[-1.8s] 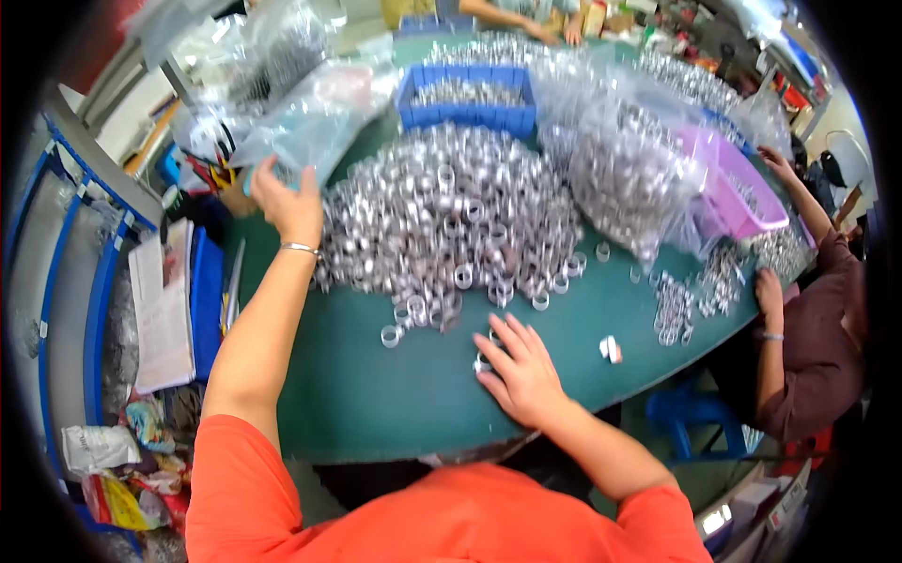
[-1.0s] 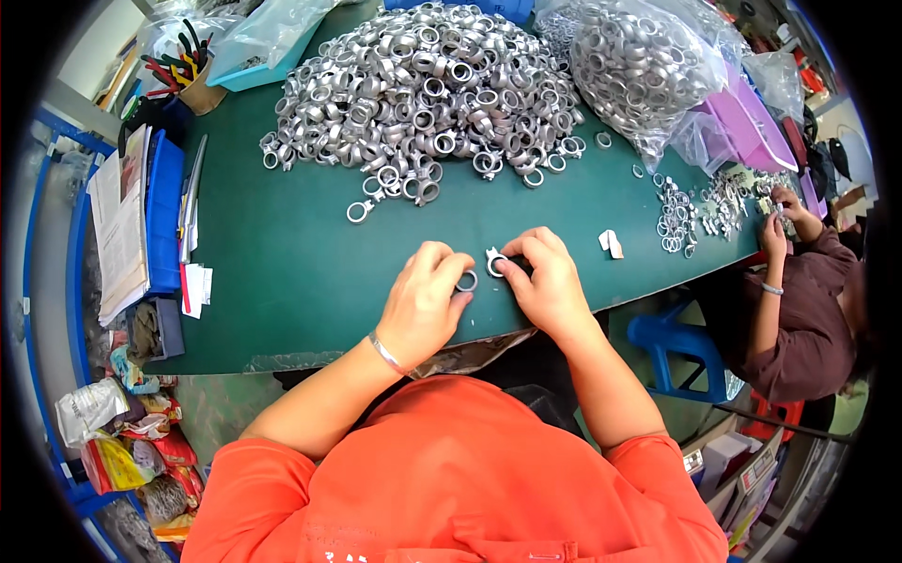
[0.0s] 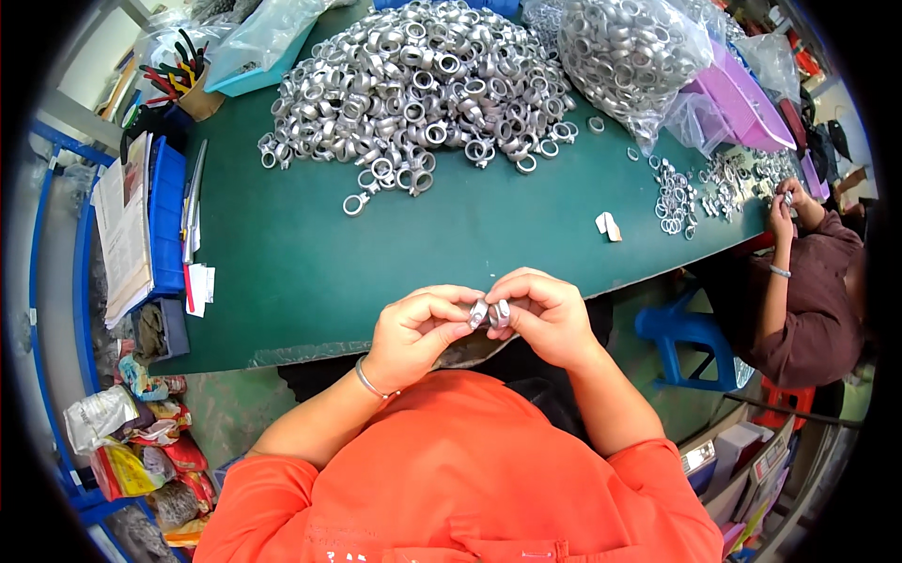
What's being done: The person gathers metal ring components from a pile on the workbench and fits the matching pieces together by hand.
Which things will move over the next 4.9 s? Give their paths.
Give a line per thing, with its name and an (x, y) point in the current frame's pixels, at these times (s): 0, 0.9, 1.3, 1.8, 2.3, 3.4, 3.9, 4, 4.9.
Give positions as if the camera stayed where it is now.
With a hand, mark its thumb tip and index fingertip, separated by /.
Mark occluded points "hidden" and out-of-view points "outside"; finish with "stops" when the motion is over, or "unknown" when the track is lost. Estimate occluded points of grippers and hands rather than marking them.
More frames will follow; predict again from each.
silver metal ring: hidden hidden (438, 294) (450, 311) (457, 343) hidden hidden hidden hidden
silver metal ring: hidden hidden (494, 292) (490, 310) (480, 336) (486, 305) hidden hidden hidden
left hand: (465, 325)/(462, 320) (428, 257)/(421, 204) (436, 308)/(423, 293) (447, 329)/(445, 321) (466, 358)/(444, 333) (458, 299)/(455, 276) (449, 308)/(450, 296) (451, 313)/(451, 303) (451, 258)/(449, 242)
right hand: (499, 304)/(488, 298) (428, 249)/(418, 218) (523, 297)/(527, 280) (496, 326)/(498, 316) (495, 344)/(482, 322) (498, 311)/(492, 299) (516, 361)/(502, 343) (518, 346)/(506, 328) (519, 325)/(513, 314)

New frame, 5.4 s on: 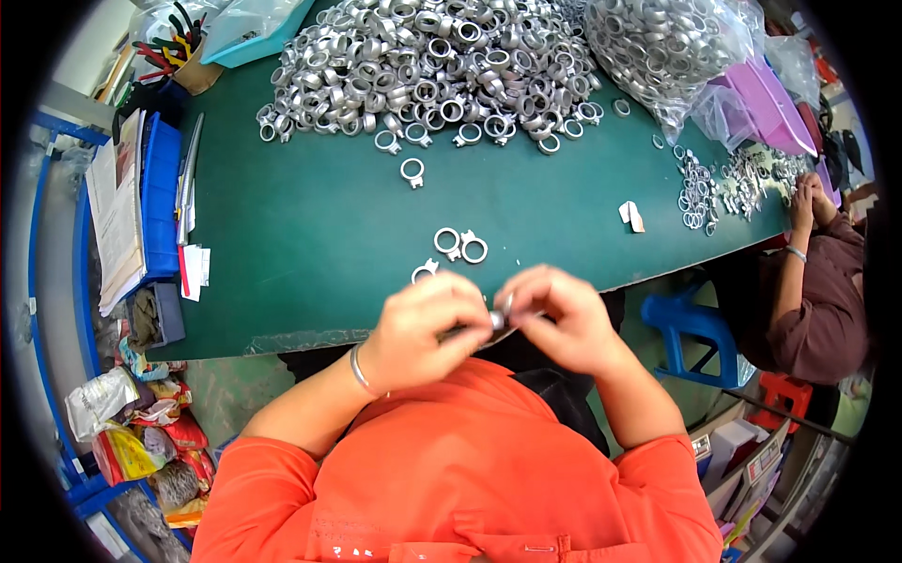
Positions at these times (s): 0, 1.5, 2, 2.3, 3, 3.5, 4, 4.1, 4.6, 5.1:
silver metal ring: (424, 274) (424, 280) (476, 311) hidden hidden hidden hidden hidden hidden hidden
bunch of silver metal rings: hidden hidden hidden hidden (369, 5) (405, 128) (429, 217) (425, 218) (456, 234) (456, 234)
silver metal ring: hidden hidden hidden hidden hidden hidden hidden hidden (517, 238) (522, 279)
left hand: (481, 327)/(481, 321) (422, 276)/(421, 251) (393, 211)/(390, 184) (370, 200)/(361, 175) (402, 50)/outside (454, 248)/(433, 136) (436, 277)/(417, 203) (412, 255)/(383, 187) (410, 217)/(346, 183) (447, 256)/(439, 232)
right hand: (514, 318)/(515, 307) (475, 301)/(470, 290) (499, 327)/(499, 310) (508, 366)/(494, 350) (384, 65)/(390, 4) (440, 214)/(429, 141) (474, 286)/(469, 231) (480, 284)/(475, 230) (527, 256)/(539, 233) (523, 297)/(525, 286)

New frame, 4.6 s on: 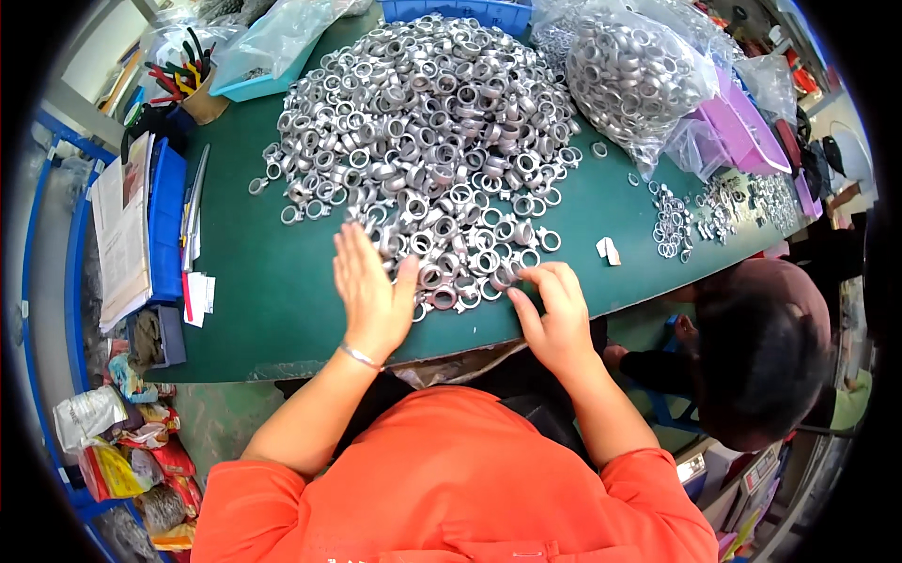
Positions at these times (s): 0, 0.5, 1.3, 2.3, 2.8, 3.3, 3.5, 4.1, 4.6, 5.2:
silver metal ring: (505, 276) (510, 313) hidden hidden hidden hidden hidden hidden hidden hidden
silver metal ring: hidden (437, 284) (471, 366) hidden hidden hidden hidden hidden hidden hidden
silver metal ring: hidden hidden hidden hidden (507, 297) (500, 370) hidden hidden hidden hidden
silver metal ring: hidden hidden hidden hidden hidden (431, 328) (442, 329) (475, 332) hidden hidden
silver metal ring: hidden hidden hidden hidden hidden (472, 300) (472, 300) (503, 337) (493, 364) hidden
left hand: (407, 257)/(347, 224) (441, 293)/(435, 272) (461, 377)/(464, 369) (451, 361)/(458, 349) (466, 309)/(467, 300) (484, 386)/(492, 374) (477, 354)/(479, 342) (472, 334)/(465, 325) (453, 336)/(447, 315) (448, 331)/(437, 305)
right hand: (514, 293)/(525, 271) (510, 329)/(513, 319) (517, 368)/(501, 354) (496, 356)/(484, 351) (501, 313)/(509, 298) (511, 383)/(511, 371) (508, 348)/(503, 336) (490, 328)/(479, 317) (509, 376)/(503, 367) (480, 303)/(491, 290)

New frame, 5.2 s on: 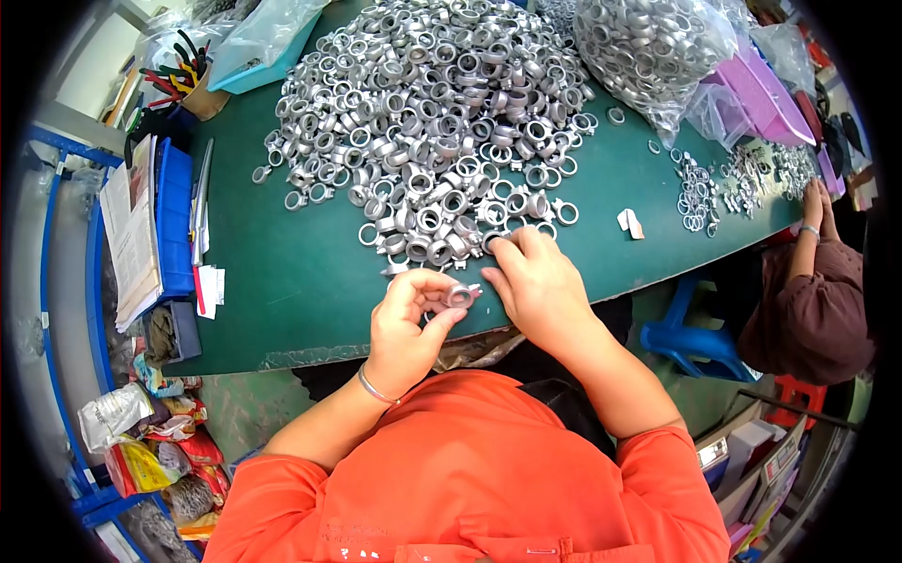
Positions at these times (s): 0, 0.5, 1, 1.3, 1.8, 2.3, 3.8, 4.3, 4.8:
silver metal ring: (461, 296) (471, 317) hidden hidden hidden hidden hidden hidden hidden
silver metal ring: (495, 242) (495, 316) hidden hidden hidden hidden hidden hidden hidden
silver metal ring: hidden hidden hidden (444, 267) (476, 339) hidden hidden hidden hidden
silver metal ring: hidden hidden hidden (461, 249) (498, 336) hidden hidden hidden hidden
silver metal ring: hidden hidden hidden hidden hidden (457, 250) (481, 362) hidden hidden
silver metal ring: hidden hidden hidden hidden (477, 253) (484, 256) (515, 365) hidden hidden
silver metal ring: hidden hidden hidden hidden hidden hidden (435, 313) (434, 311) (482, 362)
silver metal ring: hidden hidden hidden hidden hidden hidden (447, 285) (465, 281) (513, 362)
left hand: (458, 312)/(445, 285) (467, 329)/(459, 316) (460, 316)/(459, 305) (444, 275)/(433, 264) (474, 357)/(464, 348) (451, 268)/(455, 248) (476, 378)/(472, 366) (433, 328)/(431, 320) (469, 378)/(471, 370)
right hand: (491, 281)/(502, 266) (511, 325)/(501, 309) (514, 322)/(508, 314) (470, 256)/(482, 245) (505, 328)/(501, 321) (485, 267)/(480, 245) (514, 375)/(509, 356) (462, 300)/(469, 280) (520, 363)/(510, 362)

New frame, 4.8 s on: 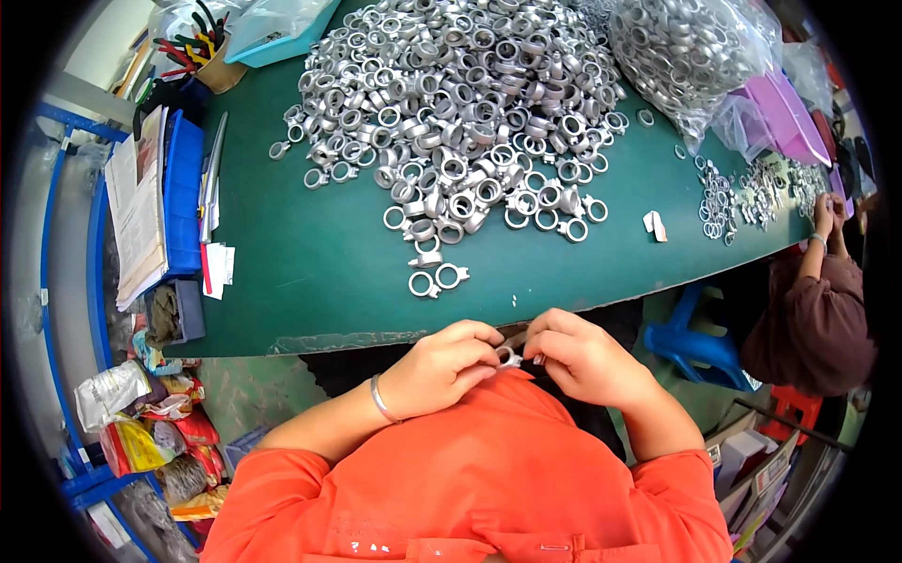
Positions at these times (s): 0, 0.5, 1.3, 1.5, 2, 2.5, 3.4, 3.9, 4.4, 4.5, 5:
silver metal ring: (421, 284) (434, 286) (446, 287) (450, 289) (466, 308) hidden hidden hidden hidden hidden hidden
silver metal ring: (517, 217) (517, 217) (517, 217) (522, 215) (529, 241) hidden hidden hidden hidden hidden hidden
small bunch of silver metal rings: hidden hidden hidden hidden hidden hidden (452, 211) (478, 239) (501, 240) (470, 243) (470, 243)
silver metal ring: hidden hidden hidden hidden hidden hidden hidden hidden (479, 241) (478, 250) (498, 308)
silver metal ring: hidden hidden hidden hidden hidden hidden hidden hidden (534, 227) (536, 235) (517, 307)
left hand: (490, 372)/(493, 363) (433, 281)/(428, 269) (457, 306)/(445, 294) (450, 304)/(443, 299) (461, 324)/(459, 320) (475, 318)/(470, 306) (476, 324)/(473, 298) (492, 288)/(490, 230) (484, 273)/(482, 264) (481, 276)/(478, 267) (510, 335)/(502, 292)
right hand: (542, 358)/(533, 357) (463, 297)/(466, 283) (535, 308)/(528, 291) (512, 232)/(524, 206) (523, 255)/(534, 246) (529, 322)/(532, 313) (525, 327)/(512, 311) (515, 270)/(502, 239) (534, 242)/(541, 214) (537, 244)/(546, 224) (516, 299)/(502, 290)

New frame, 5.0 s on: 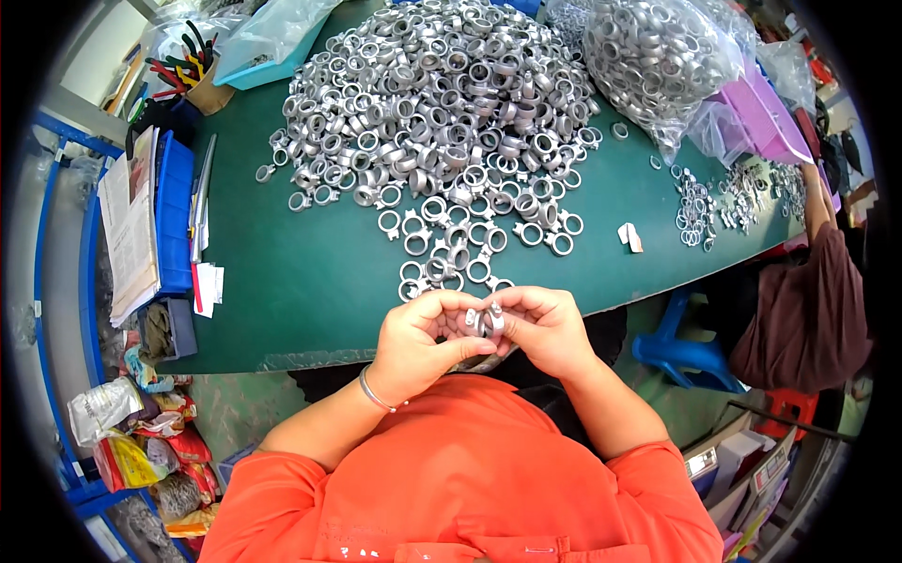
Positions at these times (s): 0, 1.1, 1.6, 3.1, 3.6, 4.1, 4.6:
silver metal ring: hidden hidden hidden (470, 251) (501, 365) hidden hidden
silver metal ring: hidden hidden hidden (429, 296) (453, 286) (448, 312) hidden
silver metal ring: hidden hidden hidden hidden (479, 227) (475, 287) hidden
left hand: (486, 348)/(477, 307) (486, 327)/(484, 317) (471, 349)/(474, 332) (465, 351)/(468, 348) (454, 301)/(442, 272) (465, 326)/(453, 310) (445, 265)/(439, 256)
right hand: (491, 313)/(478, 304) (518, 294)/(509, 282) (521, 329)/(510, 320) (465, 262)/(479, 245) (523, 346)/(507, 341) (485, 311)/(498, 302) (466, 243)/(485, 239)

